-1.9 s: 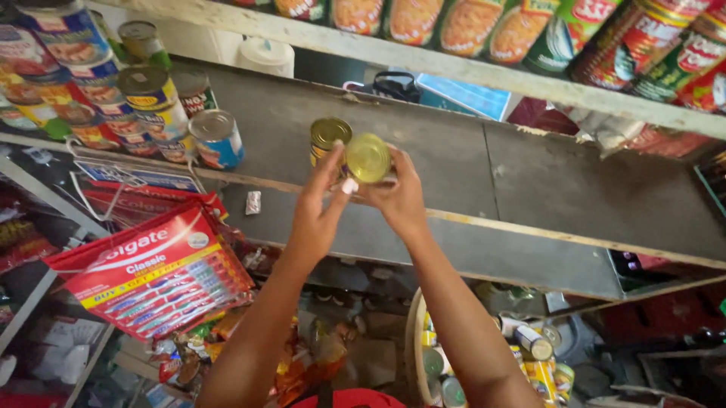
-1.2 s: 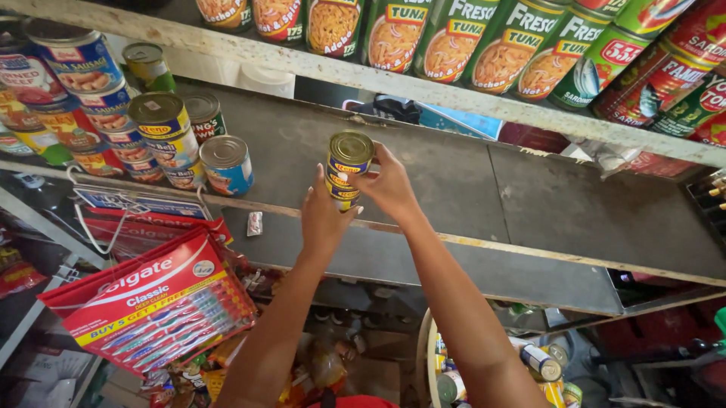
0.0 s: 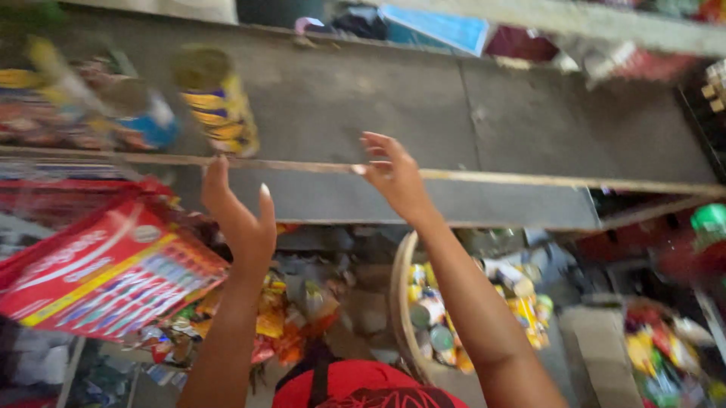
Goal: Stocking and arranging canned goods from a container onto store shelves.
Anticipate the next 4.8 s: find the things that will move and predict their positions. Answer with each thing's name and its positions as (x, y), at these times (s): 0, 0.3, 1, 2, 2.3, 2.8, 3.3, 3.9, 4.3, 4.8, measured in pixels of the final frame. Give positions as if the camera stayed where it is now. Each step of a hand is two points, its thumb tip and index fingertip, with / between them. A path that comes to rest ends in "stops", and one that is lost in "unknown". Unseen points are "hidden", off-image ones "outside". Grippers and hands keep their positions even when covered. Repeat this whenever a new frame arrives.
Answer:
small Young's Town can: hidden hidden (480, 280) (483, 273) (484, 223) (378, 113) (363, 125) (356, 120) (352, 117) (346, 113)
white Century Tuna can: hidden hidden (457, 300) (457, 300) (457, 300) (457, 300) (457, 300) (457, 300) (450, 295) (464, 216)
left hand: (269, 189)/(226, 161) (406, 275)/(402, 250) (480, 316)/(472, 295) (465, 271)/(468, 253) (469, 254)/(469, 220) (373, 152)/(367, 99) (363, 157)/(345, 108) (454, 305)/(452, 285) (438, 302)/(439, 287) (467, 225)/(458, 182)
right hand: (363, 167)/(368, 136) (525, 250)/(531, 232) (497, 331)/(501, 311) (487, 290)/(498, 271) (481, 243)/(501, 222) (372, 135)/(393, 107) (369, 142)/(387, 116) (473, 281)/(473, 262) (447, 306)/(442, 284) (437, 238)/(446, 208)

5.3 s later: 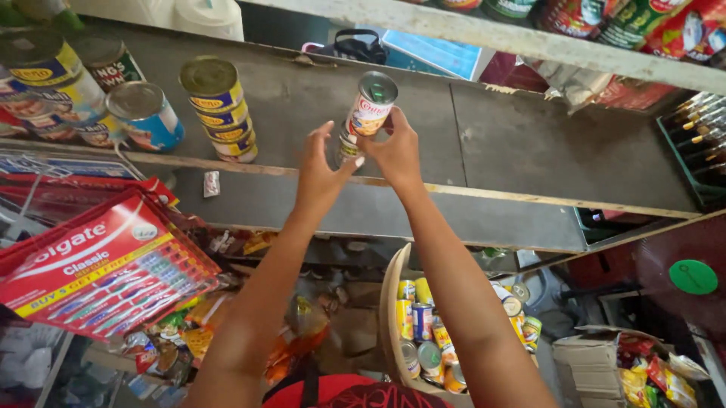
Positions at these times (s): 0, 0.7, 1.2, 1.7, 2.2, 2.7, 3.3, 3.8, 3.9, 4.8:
small Young's Town can: (351, 143) (355, 144) (311, 146) (282, 146) (293, 146) stops
white Century Tuna can: (371, 105) (370, 110) (319, 109) (283, 107) (289, 104) stops
small yellow pull-tab can: hidden hidden hidden hidden hidden hidden (464, 348) (472, 316) (474, 306) (356, 130)
left hand: (358, 160)/(330, 122) (368, 151)/(350, 121) (326, 150)/(304, 118) (294, 150)/(268, 119) (305, 214)/(288, 189) (449, 305)/(452, 282) (449, 333)/(444, 323) (451, 305)/(452, 290) (452, 296)/(453, 274) (344, 163)/(337, 122)
right hand: (358, 138)/(378, 114) (357, 143)/(377, 119) (309, 140)/(328, 114) (276, 142)/(292, 108) (306, 168)/(321, 123) (509, 282)/(526, 262) (466, 366)/(476, 342) (466, 334)/(474, 315) (469, 322)/(478, 303) (347, 153)/(368, 122)

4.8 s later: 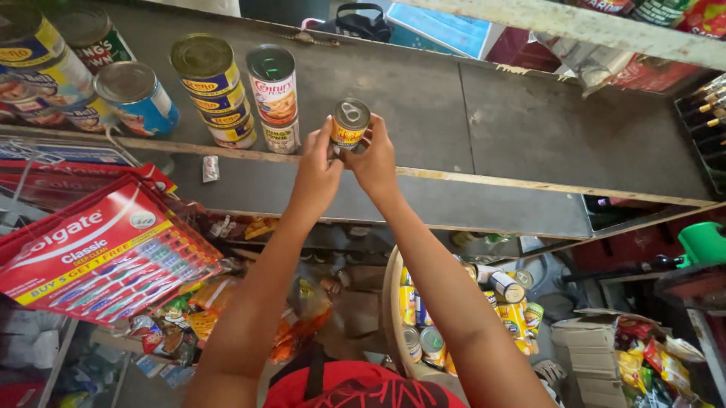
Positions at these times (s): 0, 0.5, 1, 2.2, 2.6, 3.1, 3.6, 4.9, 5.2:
small yellow pull-tab can: (349, 125) (347, 135) (347, 135) (347, 135) (347, 135) (347, 135) (344, 136) (314, 147) (314, 135)
blue and red corned beef can: hidden hidden hidden (569, 277) (498, 217) (393, 109) (355, 95) (317, 99) (313, 98)
left hand: (336, 160)/(329, 116) (350, 183)/(339, 140) (507, 279)/(522, 248) (521, 294)/(515, 261) (470, 241)/(459, 212) (365, 170)/(344, 136) (361, 140)/(331, 107) (290, 162)/(259, 133) (288, 159)/(255, 126)
right hand: (340, 149)/(362, 115) (377, 171)/(405, 131) (564, 274)/(586, 260) (559, 256)/(567, 259) (485, 218)/(500, 194) (376, 135)/(390, 106) (352, 121)/(367, 93) (322, 140)/(332, 107) (315, 141)/(326, 105)

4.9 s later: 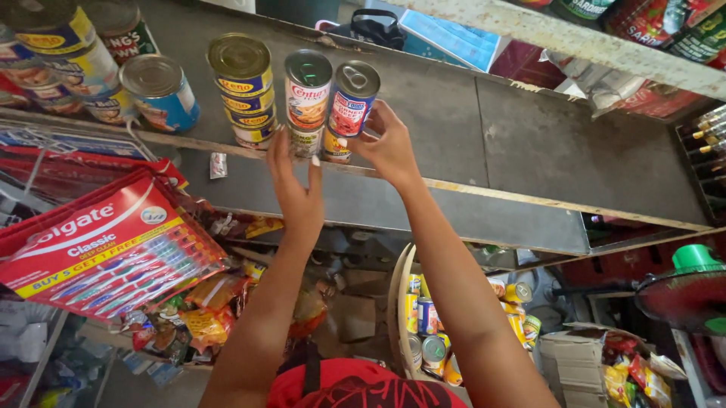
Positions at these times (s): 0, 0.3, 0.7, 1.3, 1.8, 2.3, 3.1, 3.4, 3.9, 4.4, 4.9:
small yellow pull-tab can: (337, 147) (336, 128) stops
blue and red corned beef can: (352, 100) (346, 98) (340, 81) stops
orange Argentina can: hidden hidden hidden hidden hidden hidden (474, 179) (425, 117) (406, 120) stops
left hand: (313, 161)/(285, 130) (310, 157)/(280, 122) (350, 194)/(328, 165) (495, 334)/(497, 314) (468, 368)/(470, 356) (471, 365)/(471, 338) (468, 202)/(466, 167) (420, 148)/(412, 111) (411, 167)/(397, 131) (467, 307)/(467, 282) (432, 329)/(436, 316)
right hand: (345, 140)/(357, 107) (338, 141)/(351, 105) (383, 163)/(402, 119) (560, 320)/(566, 306) (515, 384)/(507, 359) (517, 369)/(511, 343) (462, 195)/(465, 164) (413, 140)/(427, 100) (421, 151)/(439, 111) (499, 283)/(500, 265) (460, 345)/(452, 321)

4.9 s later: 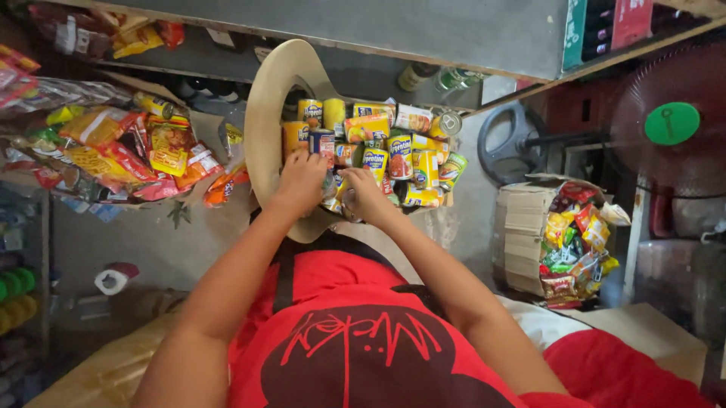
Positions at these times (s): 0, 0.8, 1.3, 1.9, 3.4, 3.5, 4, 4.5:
left hand: (316, 180)/(321, 166) outside outside outside (307, 172)/(302, 153) (306, 177)/(301, 152) (317, 149)/(313, 111) unknown
right hand: (350, 198)/(340, 172) outside outside outside (365, 196)/(365, 169) (363, 203)/(356, 173) (356, 199)/(345, 170) (357, 201)/(352, 179)

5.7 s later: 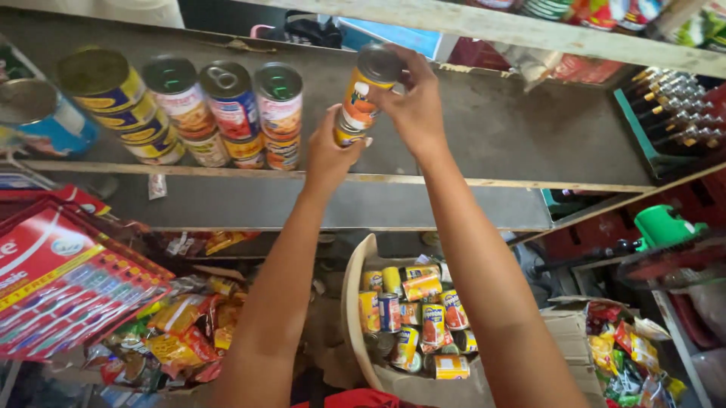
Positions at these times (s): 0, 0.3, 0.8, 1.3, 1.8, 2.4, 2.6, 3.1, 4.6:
orange Argentina can: (349, 129) (346, 127) (346, 126) (338, 139) (319, 151) stops
orange Argentina can: (371, 84) (358, 84) (359, 85) (342, 92) (314, 106) (362, 104) stops
small yellow pull-tab can: hidden hidden hidden hidden hidden hidden hidden (490, 340) (370, 124)
left hand: (367, 139)/(344, 106) (366, 134)/(348, 104) (363, 134)/(345, 101) (349, 153)/(320, 118) (319, 212)/(299, 180) (347, 258)/(336, 233) (415, 287)/(411, 265) (457, 339)/(447, 318) (378, 155)/(354, 121)
right hand: (370, 90)/(385, 47) (351, 114)/(366, 83) (353, 129)/(357, 110) (337, 136)/(342, 115) (317, 150)/(323, 122) (435, 225)/(445, 195) (500, 266)/(505, 247) (492, 329)/(497, 314) (365, 141)/(373, 115)

